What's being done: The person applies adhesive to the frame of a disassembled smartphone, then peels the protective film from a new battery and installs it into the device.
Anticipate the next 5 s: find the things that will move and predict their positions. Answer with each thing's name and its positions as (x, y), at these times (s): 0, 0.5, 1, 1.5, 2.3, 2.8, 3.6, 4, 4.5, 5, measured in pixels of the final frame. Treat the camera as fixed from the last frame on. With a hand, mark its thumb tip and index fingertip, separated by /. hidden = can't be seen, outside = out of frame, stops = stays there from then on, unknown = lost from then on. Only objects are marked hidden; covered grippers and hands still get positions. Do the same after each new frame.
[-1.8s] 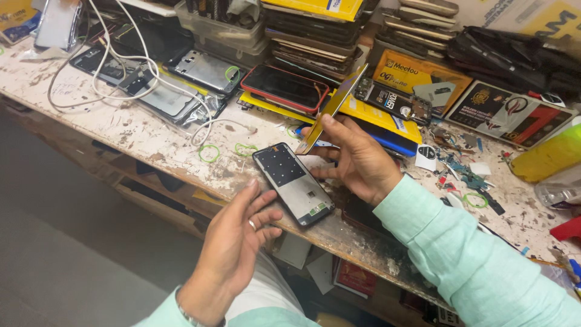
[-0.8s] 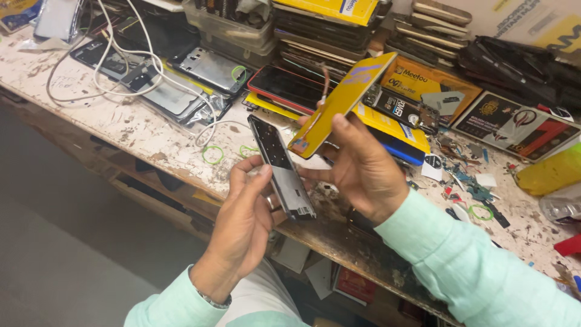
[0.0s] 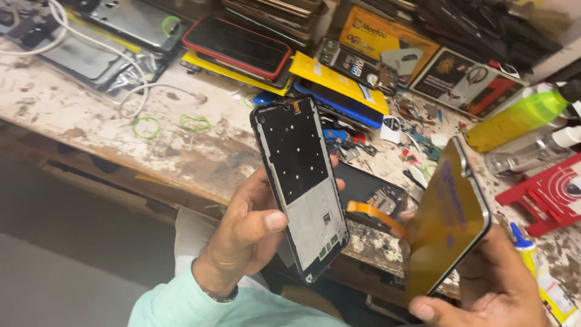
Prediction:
black smartphone frame with circuit board: (300, 186) (329, 196) (342, 208) (351, 214) (350, 209) (359, 213) (364, 214) (366, 215) (371, 219) (372, 218)
phone display with yellow film and flex cable: (445, 221) (427, 241) (414, 245) (417, 234) (408, 237) (416, 240) (426, 232) (417, 230) (408, 224) (384, 221)
left hand: (287, 214)/(312, 152) (322, 236)/(335, 160) (328, 238)/(344, 164) (344, 251)/(341, 164) (351, 269)/(347, 174) (359, 274)/(357, 180) (364, 273)/(355, 174) (367, 275)/(360, 173) (372, 276)/(367, 178) (372, 282)/(370, 188)
right hand: (416, 302)/(438, 220) (408, 319)/(430, 239) (403, 312)/(428, 236) (403, 307)/(423, 235) (406, 303)/(421, 238) (411, 308)/(427, 238) (424, 302)/(440, 223) (421, 301)/(436, 221) (405, 297)/(423, 216) (385, 290)/(399, 228)

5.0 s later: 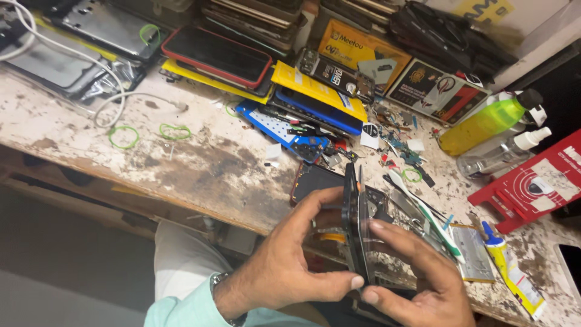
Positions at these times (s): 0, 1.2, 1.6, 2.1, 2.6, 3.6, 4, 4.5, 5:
black smartphone frame with circuit board: (353, 223) (352, 232) (353, 229) (357, 211) (367, 241) (374, 235) (367, 235) stops
left hand: (354, 285)/(350, 193) (355, 290)/(348, 199) (351, 284)/(348, 199) (368, 255)/(346, 190) (352, 218)/(348, 200) (357, 222)/(351, 225) (355, 221)/(352, 222) (353, 221)/(351, 221) (351, 221)/(349, 218)
right hand: (367, 292)/(378, 231) (363, 299)/(372, 237) (357, 301)/(367, 237) (371, 270)/(367, 234) (413, 258)/(383, 243) (365, 262)/(384, 254) (364, 255)/(376, 242) (362, 260)/(366, 236) (359, 262)/(359, 236)

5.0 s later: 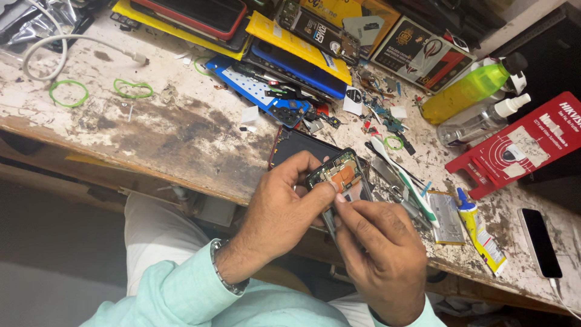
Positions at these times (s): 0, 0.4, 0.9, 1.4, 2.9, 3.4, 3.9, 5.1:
black smartphone frame with circuit board: (346, 195) (348, 191) (348, 196) (346, 197) (342, 203) (350, 201) (346, 199) (345, 216)
left hand: (331, 183)/(329, 180) (334, 185)/(330, 183) (333, 183)/(330, 184) (333, 185)/(329, 185) (332, 167)/(335, 160) (348, 206)/(333, 149) (324, 211)/(331, 172) (327, 223)/(336, 180)
right hand: (338, 225)/(340, 198) (337, 229)/(338, 199) (341, 221)/(346, 198) (340, 223)/(342, 200) (365, 231)/(378, 192) (359, 228)/(364, 196) (358, 224)/(362, 193) (338, 236)/(349, 187)

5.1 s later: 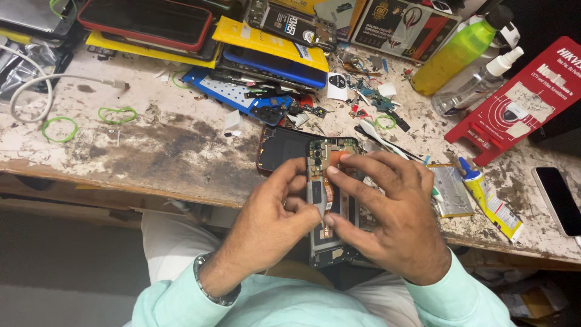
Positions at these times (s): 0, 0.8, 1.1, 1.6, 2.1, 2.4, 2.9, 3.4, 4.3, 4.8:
black smartphone frame with circuit board: (333, 202) (336, 211) (337, 213) (339, 216) (338, 214) (338, 213) (333, 210) (330, 211) (335, 195) (326, 185)
left hand: (317, 211)/(321, 168) (320, 220)/(326, 176) (320, 221)/(326, 176) (321, 223)/(328, 180) (321, 221)/(327, 178) (322, 221)/(327, 180) (317, 219)/(322, 177) (317, 223)/(323, 177) (309, 208)/(318, 165) (310, 201)/(307, 156)
right hand: (330, 222)/(331, 173) (337, 202)/(339, 179) (335, 198)/(338, 178) (335, 194)/(339, 180) (337, 198)/(339, 179) (334, 191)/(339, 180) (348, 211)/(332, 190) (352, 215)/(335, 185) (390, 197)/(389, 165) (360, 216)/(362, 184)

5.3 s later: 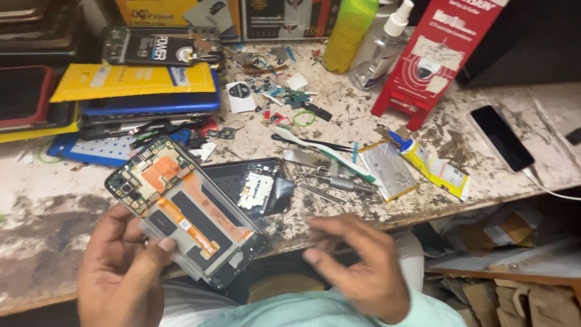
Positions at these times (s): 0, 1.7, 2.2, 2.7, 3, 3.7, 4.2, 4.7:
black smartphone frame with circuit board: (185, 213) (176, 230) (174, 233) (170, 236) (247, 198) (256, 212) (270, 226) (275, 229)
silver phone battery with yellow edges: (389, 170) (425, 208) (428, 212) (405, 206) (451, 214) (325, 224) (329, 263) (330, 247)
left hand: (167, 245)/(151, 198) (164, 250)/(144, 219) unknown
right hand: (314, 253)/(314, 219) (442, 239)/(438, 211) (427, 222)/(435, 193) (411, 224)/(419, 195) (435, 225)/(461, 192) (348, 223)/(353, 198) (337, 248)/(327, 197) (334, 232)/(330, 189)

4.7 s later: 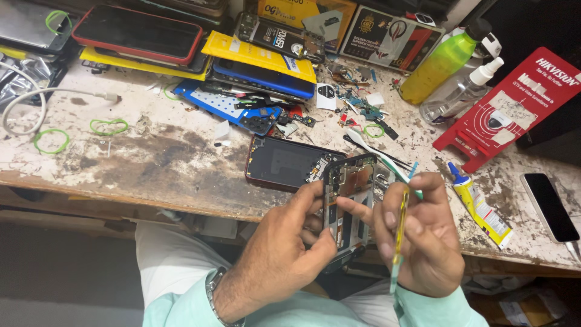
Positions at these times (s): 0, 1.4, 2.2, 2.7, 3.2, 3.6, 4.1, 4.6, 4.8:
black smartphone frame with circuit board: (350, 211) (348, 200) (345, 205) (346, 206) (333, 204) (336, 209) (342, 212) stops
silver phone battery with yellow edges: (399, 238) (352, 218) (349, 220) (347, 221) (334, 220) (336, 224) (339, 229) (334, 232) (335, 233)
left hand: (330, 234)/(334, 187) (331, 220)/(326, 179) (327, 223)/(323, 179) (325, 214)/(328, 179) (320, 209)/(319, 175) (324, 215)/(322, 178) (331, 227)/(327, 186) (328, 235)/(321, 192) (330, 234)/(323, 192)
right hand: (413, 223)/(416, 186) (370, 217)/(381, 199) (363, 218)/(365, 198) (361, 218)/(363, 199) (367, 216)/(360, 201) (355, 219)/(355, 202) (363, 198)/(367, 178) (359, 202)/(364, 177) (358, 203)/(363, 177)

